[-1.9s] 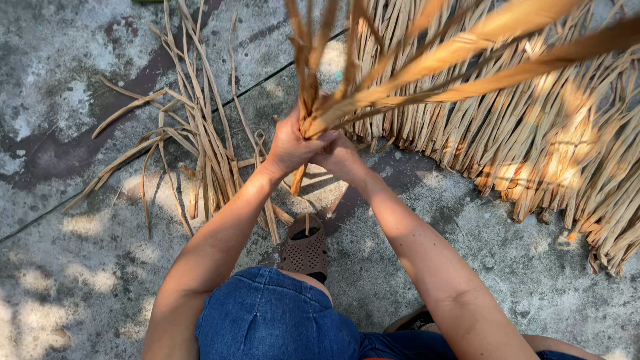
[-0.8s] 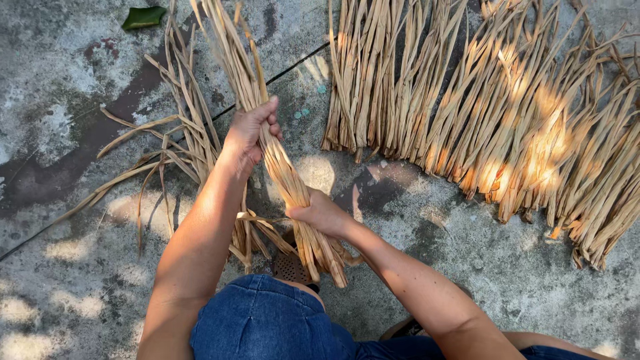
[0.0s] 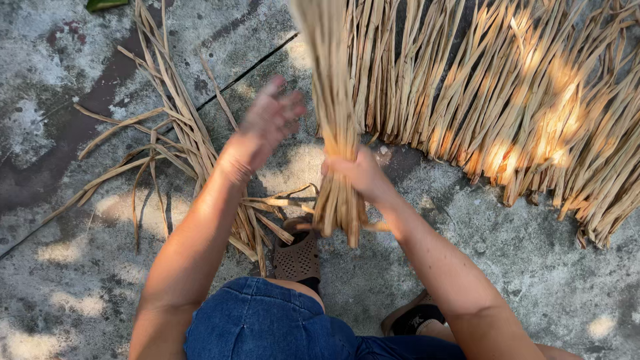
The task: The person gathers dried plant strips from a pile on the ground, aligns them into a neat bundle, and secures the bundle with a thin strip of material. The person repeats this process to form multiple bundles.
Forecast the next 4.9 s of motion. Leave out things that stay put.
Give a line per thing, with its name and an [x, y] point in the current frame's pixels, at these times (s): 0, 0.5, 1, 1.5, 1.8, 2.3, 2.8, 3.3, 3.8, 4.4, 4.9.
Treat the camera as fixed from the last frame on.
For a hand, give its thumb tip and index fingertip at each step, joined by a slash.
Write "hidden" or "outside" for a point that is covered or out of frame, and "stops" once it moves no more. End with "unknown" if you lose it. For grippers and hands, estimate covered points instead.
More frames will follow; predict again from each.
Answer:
bundle of dried plant strips: [335, 105] [374, 80] [384, 54] [321, 70] hidden hidden hidden hidden hidden hidden hidden
loose bunch of dried plant strips: [190, 135] [190, 135] [190, 135] [190, 135] [190, 135] [166, 143] [243, 141] [393, 133] [287, 164] [209, 101] [182, 108]
left hand: [271, 102]/[275, 79] [351, 203]/[352, 182] [334, 270]/[340, 239] [201, 170]/[230, 138] [187, 160]/[177, 168] [248, 167]/[221, 144] [282, 158]/[277, 150] [299, 156]/[298, 145] [295, 128]/[295, 103] [251, 89]/[235, 51] [205, 71]/[178, 50]
right hand: [327, 166]/[330, 162] [355, 96]/[355, 91] [370, 48]/[376, 33] [327, 145]/[324, 122] [284, 221]/[270, 194] [300, 208]/[289, 195] [320, 168]/[316, 157] [319, 167]/[313, 156] [296, 196]/[297, 171] [331, 153]/[327, 132] [313, 168]/[312, 172]

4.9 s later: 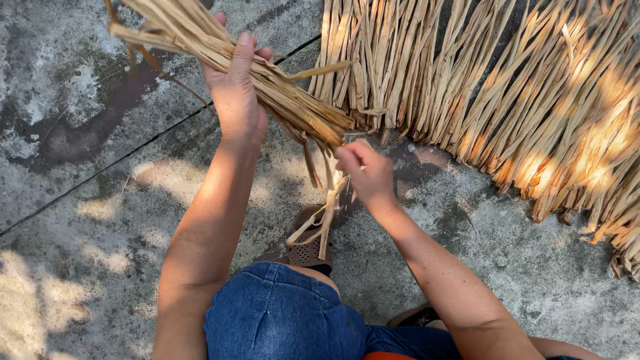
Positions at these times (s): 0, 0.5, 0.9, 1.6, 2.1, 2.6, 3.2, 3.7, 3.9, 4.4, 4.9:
loose bunch of dried plant strips: [230, 58] [194, 62] [293, 71] [362, 41] [373, 64] [466, 65] [386, 72] [605, 72] outside outside outside
left hand: [246, 40]/[221, 18] [187, 37]/[176, 20] [307, 78]/[301, 53] outside outside outside outside outside outside [317, 59]/[301, 22] [276, 30]/[238, 17]
right hand: [342, 149]/[340, 154] [358, 160]/[352, 160] [337, 171]/[353, 109] [336, 199]/[334, 186] [352, 211]/[345, 204] [373, 191]/[373, 181] [344, 185]/[345, 168] [488, 179]/[493, 166] outside outside outside

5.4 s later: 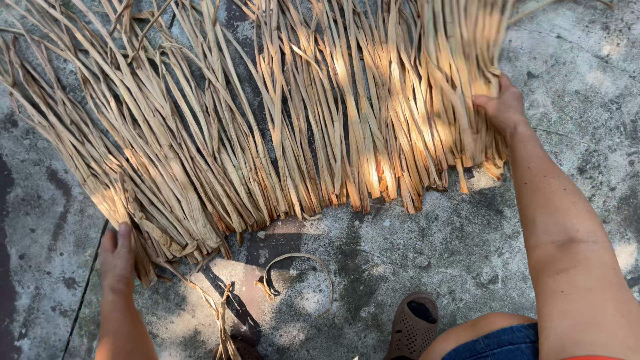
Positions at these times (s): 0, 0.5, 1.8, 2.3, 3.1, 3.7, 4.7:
large spread of dried plant strips: [280, 120] [236, 130] [224, 125] [237, 121] [235, 123] [244, 143] [219, 196]
left hand: [128, 222]/[118, 228] [224, 208]/[188, 215] [274, 187]/[250, 158] [252, 194]/[232, 170] [255, 195]/[234, 173] [265, 207]/[245, 181] [217, 271]/[179, 247]
right hand: [470, 97]/[489, 74] [346, 94]/[341, 61] [259, 124]/[249, 95] [284, 90]/[273, 62] [323, 56]/[317, 32] [320, 146]/[310, 120] [264, 254]/[244, 234]

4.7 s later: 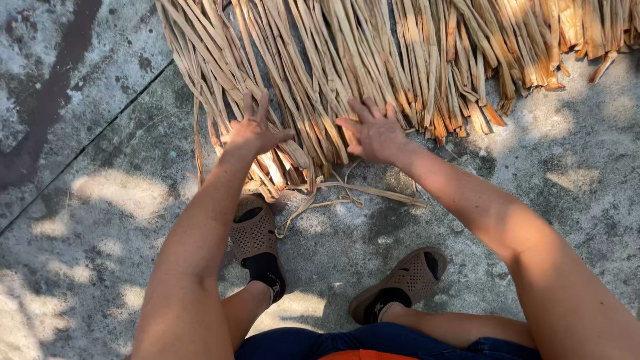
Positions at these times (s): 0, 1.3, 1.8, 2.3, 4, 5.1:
large spread of dried plant strips: [350, 65] [346, 91] stops
flat dried plant strip: [368, 190] [442, 126] hidden hidden hidden hidden
thin dried tying strip: [310, 206] [310, 206] [310, 206] [328, 195] hidden [442, 109]
left hand: [296, 140]/[268, 92] [305, 212]/[317, 208] [149, 41]/[133, 16] [268, 112]/[273, 70] outside [389, 143]/[391, 150]
right hand: [346, 151]/[337, 119] [556, 126]/[539, 117] [426, 111]/[424, 103] [386, 173]/[371, 167] [525, 69]/[529, 54] [492, 93]/[495, 88]

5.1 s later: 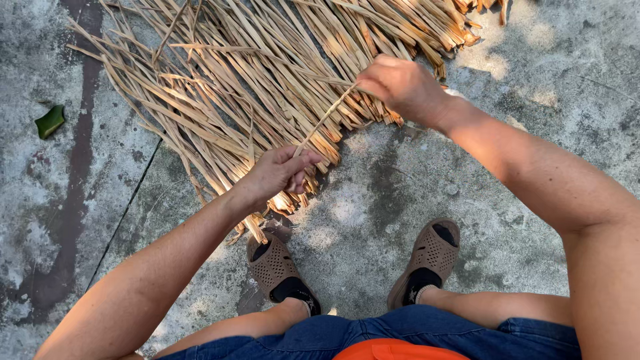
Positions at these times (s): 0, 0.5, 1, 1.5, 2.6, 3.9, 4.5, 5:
large spread of dried plant strips: [275, 75] [275, 75] [275, 75] [275, 75] [275, 75] outside outside [205, 2]
thin dried tying strip: [328, 113] [384, 116] [391, 122] [410, 111] [207, 76] hidden hidden hidden
left hand: [309, 157]/[318, 163] [292, 170]/[279, 190] [244, 174]/[233, 197] [255, 170]/[254, 182] [148, 157]/[135, 139] [238, 160]/[238, 127] [234, 173]/[234, 137] [234, 168]/[231, 131]
right hand: [360, 86]/[363, 82] [416, 76]/[416, 72] [433, 78]/[443, 79] [471, 68]/[474, 63] [381, 91]/[375, 88] [281, 140]/[266, 112] [334, 61]/[338, 46] [292, 74]/[294, 51]

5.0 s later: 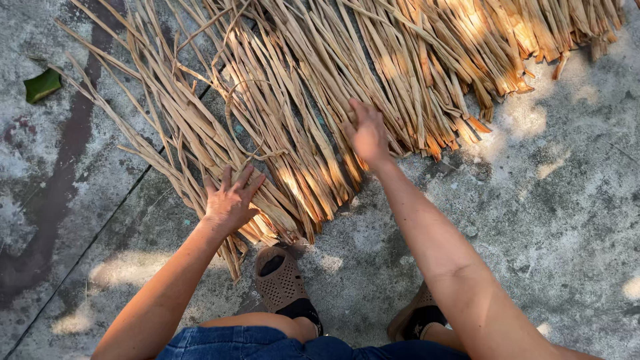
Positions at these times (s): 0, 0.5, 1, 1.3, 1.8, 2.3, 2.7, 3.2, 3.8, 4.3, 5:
large spread of dried plant strips: [315, 95] [311, 92] [308, 97] [315, 85] [302, 75] [305, 71] [307, 69] [309, 64] [314, 69] [308, 74] [302, 88]
left hand: [261, 211]/[264, 171] [261, 208]/[259, 169] [264, 171]/[274, 144] [262, 172]/[271, 153] [254, 176]/[264, 158] [255, 174]/[262, 156] [255, 173]/[263, 156] [256, 170]/[264, 153] [258, 172]/[266, 154] [257, 176]/[266, 157] [240, 178]/[239, 148]
right hand: [341, 126]/[347, 101] [338, 141]/[333, 118] [371, 130]/[359, 105] [374, 118]/[385, 89] [376, 102]/[372, 74] [425, 70]/[437, 49] [395, 81]/[400, 81] [440, 65]/[446, 48] [464, 50]/[471, 41] [422, 87]/[427, 82] [443, 114]/[464, 111]

